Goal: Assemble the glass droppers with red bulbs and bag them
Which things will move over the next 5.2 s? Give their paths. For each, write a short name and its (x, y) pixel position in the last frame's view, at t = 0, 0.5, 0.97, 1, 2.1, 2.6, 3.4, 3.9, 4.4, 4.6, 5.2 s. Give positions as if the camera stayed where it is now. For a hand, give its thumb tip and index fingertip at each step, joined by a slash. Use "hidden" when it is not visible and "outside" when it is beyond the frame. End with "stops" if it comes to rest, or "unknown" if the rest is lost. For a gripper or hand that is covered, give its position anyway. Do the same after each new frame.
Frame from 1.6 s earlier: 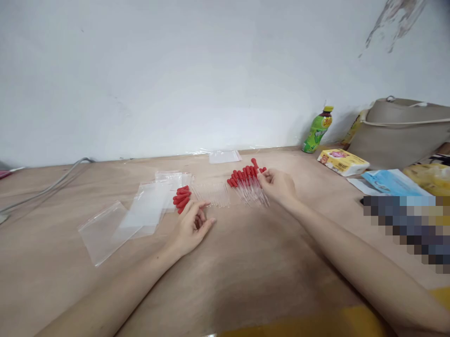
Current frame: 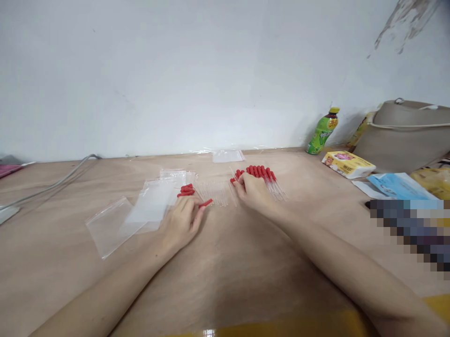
red rubber bulb: (207, 203) (217, 212) (219, 216) (219, 216) (218, 224) (217, 222) hidden hidden hidden hidden hidden
clear glass dropper tube: (235, 180) (235, 209) (232, 215) (232, 216) (231, 223) (229, 222) hidden hidden hidden hidden hidden
red rubber bulb: hidden hidden hidden hidden (193, 204) (193, 204) (193, 204) (191, 204) (208, 206) (215, 221) (216, 212)
clear glass dropper tube: hidden hidden hidden hidden hidden hidden hidden hidden (234, 183) (239, 204) (232, 212)
left hand: (204, 209)/(204, 207) (218, 214)/(222, 214) (221, 219)/(224, 218) (221, 219)/(224, 219) (224, 227)/(225, 226) (221, 225)/(224, 222) (217, 221)/(220, 221) (197, 206)/(189, 204) (204, 211)/(201, 210) (214, 221)/(215, 218) (218, 216)/(220, 215)
right hand: (237, 185)/(238, 189) (244, 213)/(240, 212) (242, 219)/(236, 218) (242, 219)/(236, 218) (237, 222)/(236, 226) (235, 223)/(235, 227) (248, 177)/(253, 186) (234, 190)/(239, 195) (238, 187)/(241, 191) (243, 203)/(240, 202) (241, 216)/(237, 216)

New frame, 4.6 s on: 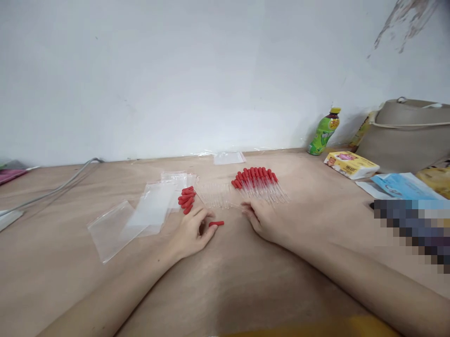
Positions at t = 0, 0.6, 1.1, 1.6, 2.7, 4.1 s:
clear glass dropper tube: (240, 206) (233, 215) (232, 221) (231, 218) (229, 221) hidden
left hand: (215, 224)/(217, 221) (219, 218)/(221, 218) (221, 223)/(224, 224) (220, 224)/(225, 217) (221, 225)/(228, 220) (219, 223)/(223, 220)
right hand: (245, 206)/(242, 205) (243, 218)/(239, 218) (241, 222)/(234, 222) (240, 221)/(236, 219) (235, 223)/(230, 222) (233, 186)/(239, 191)

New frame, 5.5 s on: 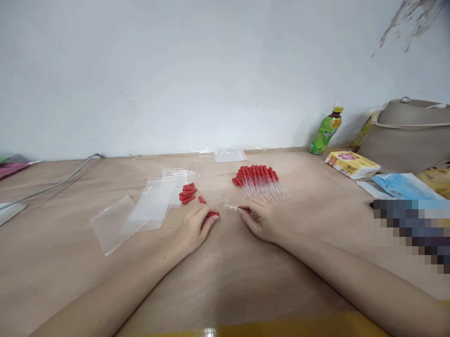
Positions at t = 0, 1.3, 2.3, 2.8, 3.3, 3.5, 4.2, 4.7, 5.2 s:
red rubber bulb: (213, 214) (217, 219) (217, 222) (234, 187) (231, 181) stops
clear glass dropper tube: (233, 207) (230, 217) (229, 221) (242, 198) hidden hidden hidden hidden (235, 189)
red rubber bulb: (202, 200) (202, 200) (202, 200) (202, 200) (202, 200) (202, 200) (202, 203) (200, 200) (213, 212)
clear glass dropper tube: hidden hidden hidden hidden hidden hidden hidden (235, 184) (230, 212)
left hand: (215, 217)/(217, 215) (221, 223)/(223, 219) (221, 225)/(225, 222) (216, 222)/(219, 213) (216, 222)/(220, 221) (216, 223)/(219, 221) (205, 205)/(205, 202) (202, 205)/(204, 198) (217, 215)/(220, 213)
right hand: (243, 212)/(238, 210) (241, 217)/(235, 217) (233, 220)/(233, 224) (244, 200)/(245, 204) (233, 185)/(238, 192) (233, 185)/(238, 191) (226, 190)/(230, 194) (238, 187)/(239, 189) (240, 216)/(236, 215)

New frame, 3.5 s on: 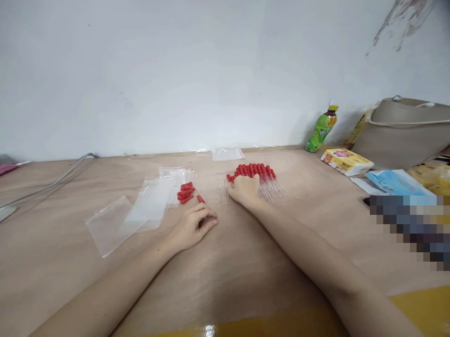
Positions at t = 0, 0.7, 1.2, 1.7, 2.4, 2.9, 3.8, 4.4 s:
red rubber bulb: (200, 198) (200, 202) (198, 200) (212, 211) (217, 220) (215, 215) (216, 220) (227, 194)
clear glass dropper tube: hidden hidden (233, 183) (229, 211) (229, 218) (229, 214) (229, 219) (240, 199)
left hand: (215, 221)/(218, 220) (204, 204)/(203, 201) (201, 204)/(202, 197) (215, 213)/(218, 212) (219, 222)/(223, 222) (220, 219)/(221, 213) (220, 224)/(222, 220) (213, 219)/(214, 212)
right hand: (231, 184)/(236, 189) (224, 189)/(228, 193) (236, 185)/(237, 188) (239, 214)/(234, 213) (239, 215)/(231, 216) (240, 214)/(235, 213) (236, 217)/(235, 221) (244, 199)/(245, 203)

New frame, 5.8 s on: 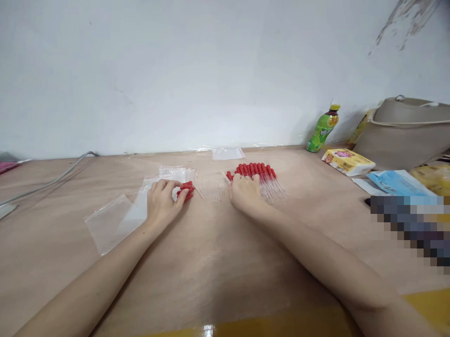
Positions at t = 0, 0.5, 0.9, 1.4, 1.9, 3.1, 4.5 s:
red rubber bulb: (181, 193) (181, 193) (212, 214) (214, 208) (215, 213) stops
clear glass dropper tube: (226, 179) (238, 193) (241, 197) (231, 207) (227, 213) stops
left hand: (187, 190)/(183, 188) (184, 190)/(181, 192) (208, 213)/(210, 209) (216, 210)/(220, 210) (218, 216)/(220, 216) (219, 221)/(222, 220) (221, 221)/(222, 217)
right hand: (233, 184)/(235, 186) (246, 202)/(239, 196) (249, 201)/(243, 200) (241, 209)/(236, 208) (237, 215)/(229, 214) (239, 216)/(231, 216) (235, 214)/(233, 217)

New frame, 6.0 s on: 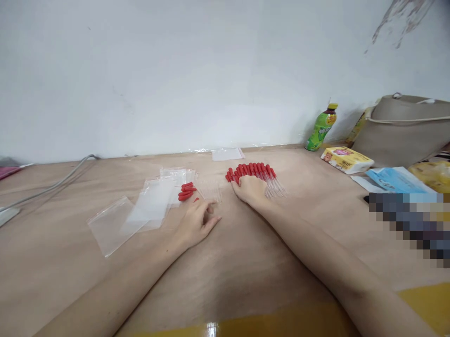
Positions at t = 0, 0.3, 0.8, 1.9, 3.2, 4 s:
red rubber bulb: (196, 199) (195, 203) (192, 201) (216, 209) (217, 209) (218, 216)
clear glass dropper tube: hidden hidden (220, 193) (229, 208) (229, 207) (229, 214)
left hand: (217, 214)/(216, 205) (200, 203)/(195, 201) (196, 202)/(195, 200) (217, 213)/(221, 208) (219, 212)/(223, 206) (220, 220)/(224, 214)
right hand: (234, 181)/(240, 187) (228, 188)/(232, 192) (224, 191)/(226, 191) (242, 211)/(235, 209) (239, 210)/(232, 209) (237, 216)/(229, 217)

